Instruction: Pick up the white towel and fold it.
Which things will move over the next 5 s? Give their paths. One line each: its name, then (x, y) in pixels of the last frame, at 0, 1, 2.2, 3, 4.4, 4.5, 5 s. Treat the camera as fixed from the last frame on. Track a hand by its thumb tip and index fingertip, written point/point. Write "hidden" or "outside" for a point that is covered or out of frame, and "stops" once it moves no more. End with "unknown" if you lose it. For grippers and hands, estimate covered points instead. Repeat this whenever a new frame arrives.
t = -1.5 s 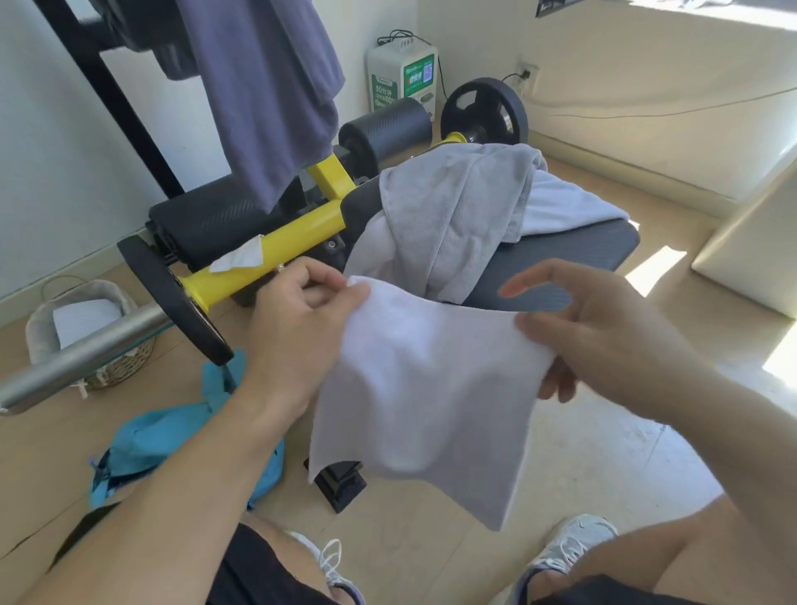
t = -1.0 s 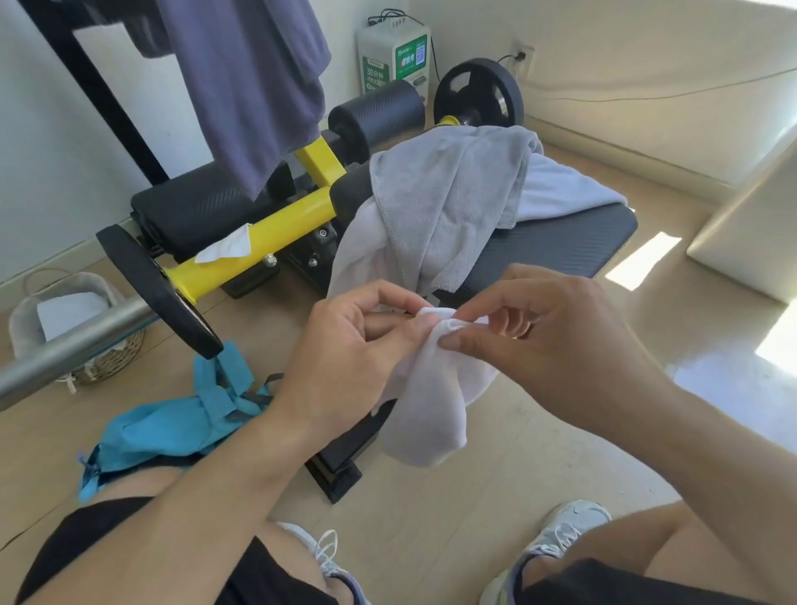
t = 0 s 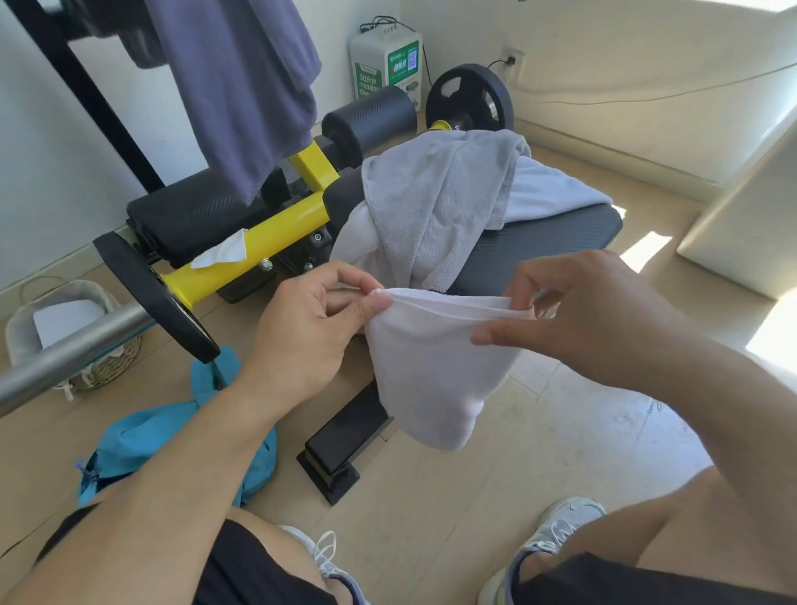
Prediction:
white towel: (436, 362) (386, 348) (420, 351) (416, 430) (393, 355) (401, 352) (443, 333)
left hand: (387, 293)/(380, 295) (344, 252)/(355, 254) (367, 273)/(371, 268) (398, 321)/(383, 343) (336, 270)/(322, 235) (327, 263)/(312, 232) (323, 292)/(340, 286)
right hand: (475, 341)/(524, 325) (447, 353)/(486, 353) (488, 321)/(535, 330) (410, 424)/(416, 422) (448, 388)/(464, 370) (466, 382)/(483, 360) (513, 337)/(532, 307)

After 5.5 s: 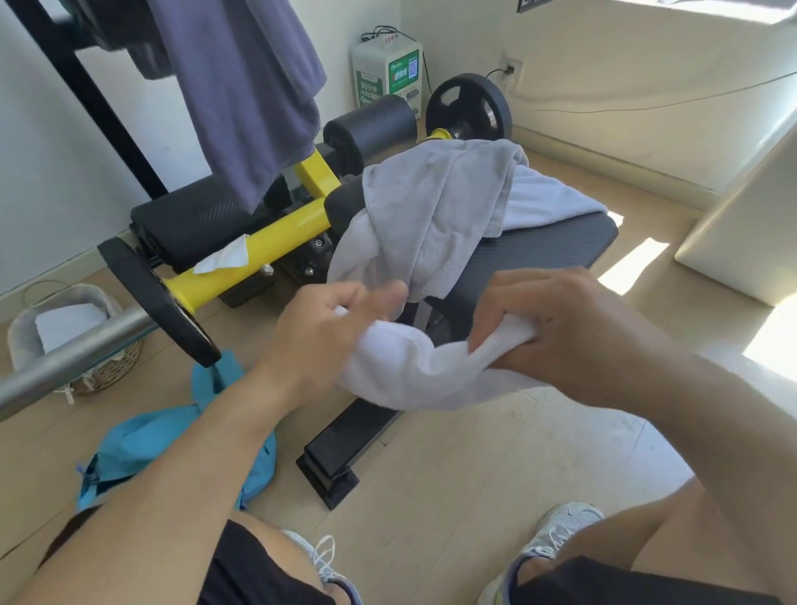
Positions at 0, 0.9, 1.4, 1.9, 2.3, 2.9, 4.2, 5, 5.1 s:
white towel: (423, 371) (444, 377) (452, 412) (442, 405) (442, 417) (464, 316) (407, 354) (425, 379) (418, 380)
left hand: (405, 288)/(365, 340) (422, 339)/(437, 338) (468, 345)/(457, 345) (435, 320)/(445, 335) (447, 329)/(456, 349) (386, 306)/(362, 335) (384, 310)/(397, 316) (410, 372)/(390, 339) (409, 361)/(388, 337)
right hand: (478, 358)/(479, 352) (475, 319)/(484, 299) (451, 350)/(481, 314) (459, 352)/(470, 338) (459, 357)/(462, 340) (572, 220)/(556, 226) (361, 397)/(397, 319) (441, 391)/(427, 294) (459, 398)/(434, 323)

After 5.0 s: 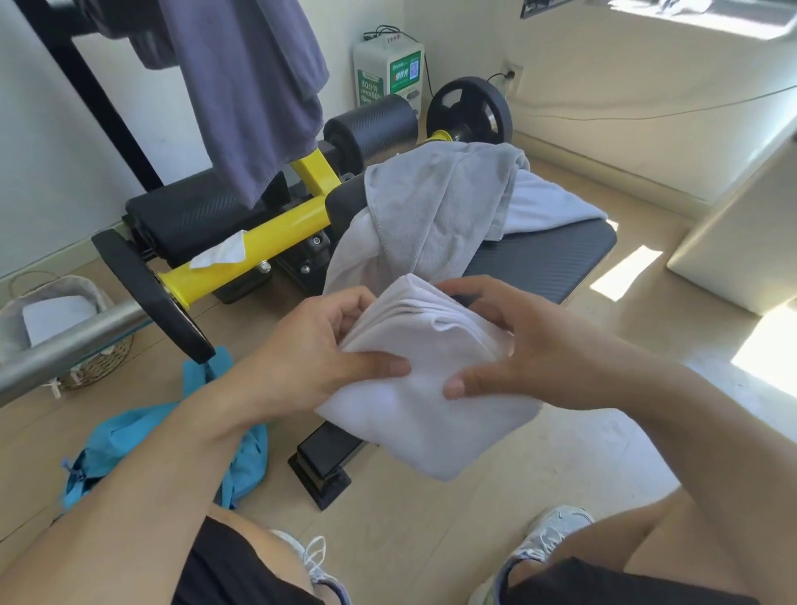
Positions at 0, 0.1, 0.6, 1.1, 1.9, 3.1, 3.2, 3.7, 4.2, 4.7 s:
white towel: (426, 380) (418, 381) (432, 363) (429, 349) (429, 322) (445, 376) (440, 367) (406, 320) (435, 322) (443, 338)
left hand: (412, 373)/(391, 340) (411, 363)/(389, 338) (396, 290)/(420, 304) (371, 264)/(408, 285) (390, 345)/(407, 305) (433, 355)/(411, 316) (431, 343)/(402, 304) (460, 339)/(433, 301) (411, 345)/(397, 270) (415, 331)/(428, 300)
right hand: (443, 394)/(429, 295) (460, 400)/(436, 324) (461, 324)/(462, 287) (471, 306)/(455, 285) (470, 400)/(444, 267) (422, 388)/(410, 344) (424, 374)/(429, 356) (395, 377)/(433, 305) (473, 323)/(456, 285) (482, 279)/(477, 256)

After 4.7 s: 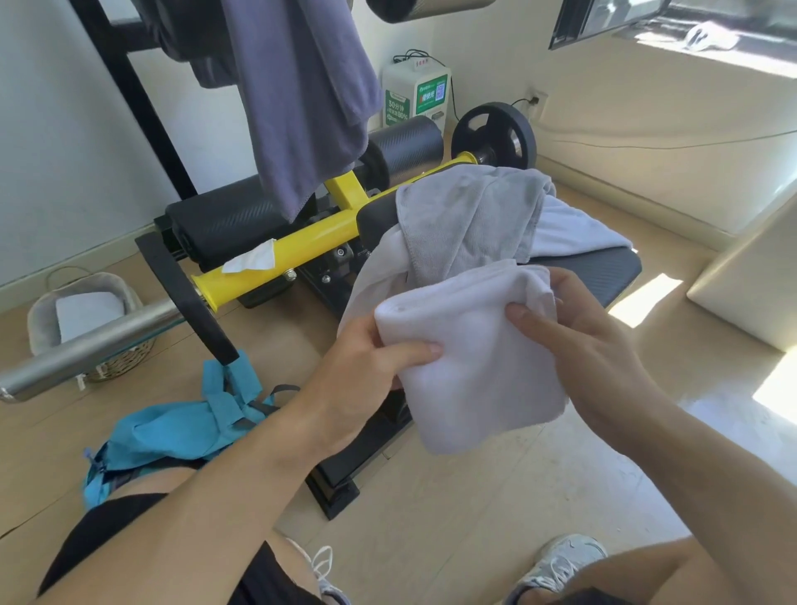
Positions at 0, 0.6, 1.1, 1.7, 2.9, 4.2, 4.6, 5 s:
white towel: (473, 355) (478, 400) (468, 406) (476, 415) (452, 432) (424, 363) (436, 368) (448, 410)
left hand: (447, 347)/(461, 318) (471, 376)/(479, 370) (449, 329)/(468, 343) (502, 405)/(482, 347) (460, 330)/(455, 372) (440, 323)/(445, 335) (430, 391)/(425, 321) (447, 372)/(427, 363)
right hand: (513, 300)/(509, 279) (497, 329)/(467, 311) (480, 356)/(495, 339) (467, 361)/(491, 347) (463, 400)/(479, 383) (414, 397)/(437, 311) (464, 387)/(436, 354) (428, 425)/(410, 373)

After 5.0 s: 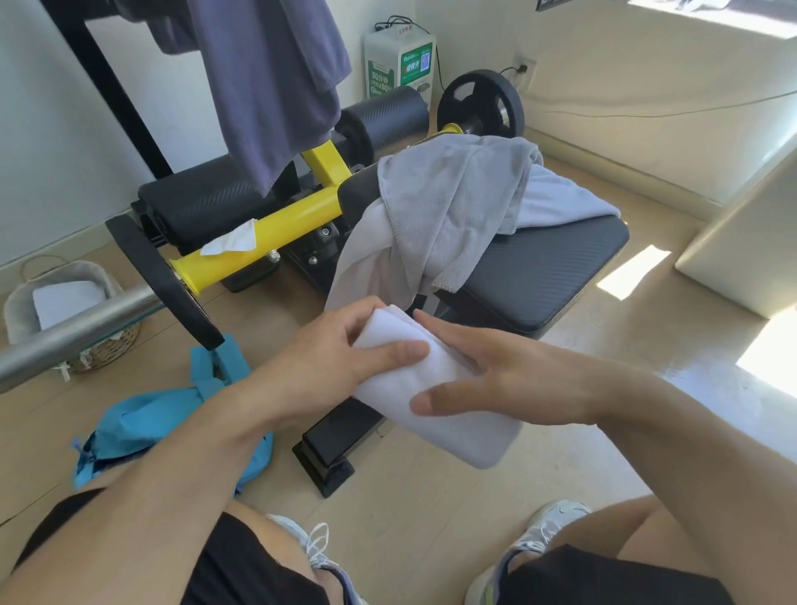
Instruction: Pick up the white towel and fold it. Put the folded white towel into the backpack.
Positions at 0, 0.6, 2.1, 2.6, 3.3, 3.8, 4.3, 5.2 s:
white towel: (433, 384) (383, 396) (209, 440) (213, 384) (314, 367) (312, 399) (297, 448) (305, 426)
teal backpack: (156, 422) (156, 422) (169, 468) (168, 457) (204, 439) (246, 432) (249, 419) (258, 424)
left hand: (431, 346)/(411, 338) (363, 335)/(350, 352) (106, 494)/(111, 510) (125, 456)/(142, 438) (181, 358)/(173, 385) (230, 358)/(220, 371) (214, 363)/(211, 381) (247, 386)/(230, 396)
right hand: (412, 399)/(394, 348) (369, 393)/(377, 387) (219, 436)/(222, 419) (217, 383)/(214, 399) (310, 366)/(318, 361) (301, 382)/(319, 369) (289, 452)/(292, 457) (315, 418)/(333, 406)

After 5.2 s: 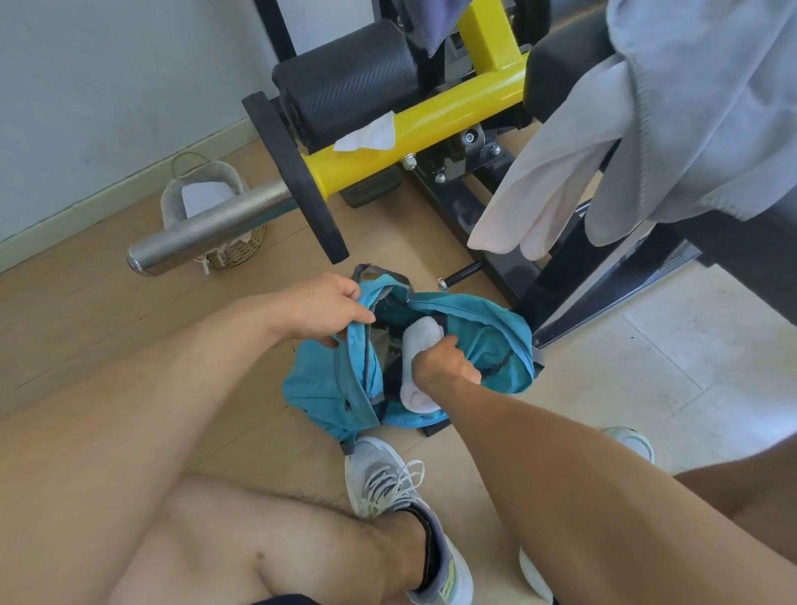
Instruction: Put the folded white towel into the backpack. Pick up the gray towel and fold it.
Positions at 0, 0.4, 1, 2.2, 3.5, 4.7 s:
white towel: (418, 362) (397, 343) (402, 344) hidden hidden hidden
teal backpack: (392, 358) (400, 349) (401, 354) (465, 444) stops
gray towel: (679, 125) (679, 125) (679, 125) (743, 41) (706, 253) (548, 295)
left hand: (375, 310)/(358, 319) (368, 317)/(367, 322) (329, 325)/(324, 333) (608, 78)/(615, 27) (602, 261)/(597, 251) (495, 87)/(502, 138)
right hand: (432, 357)/(450, 347) (393, 357)/(422, 344) (403, 368)/(423, 351) (656, 91)/(706, 75) (693, 103)/(713, 44) (538, 279)/(553, 148)

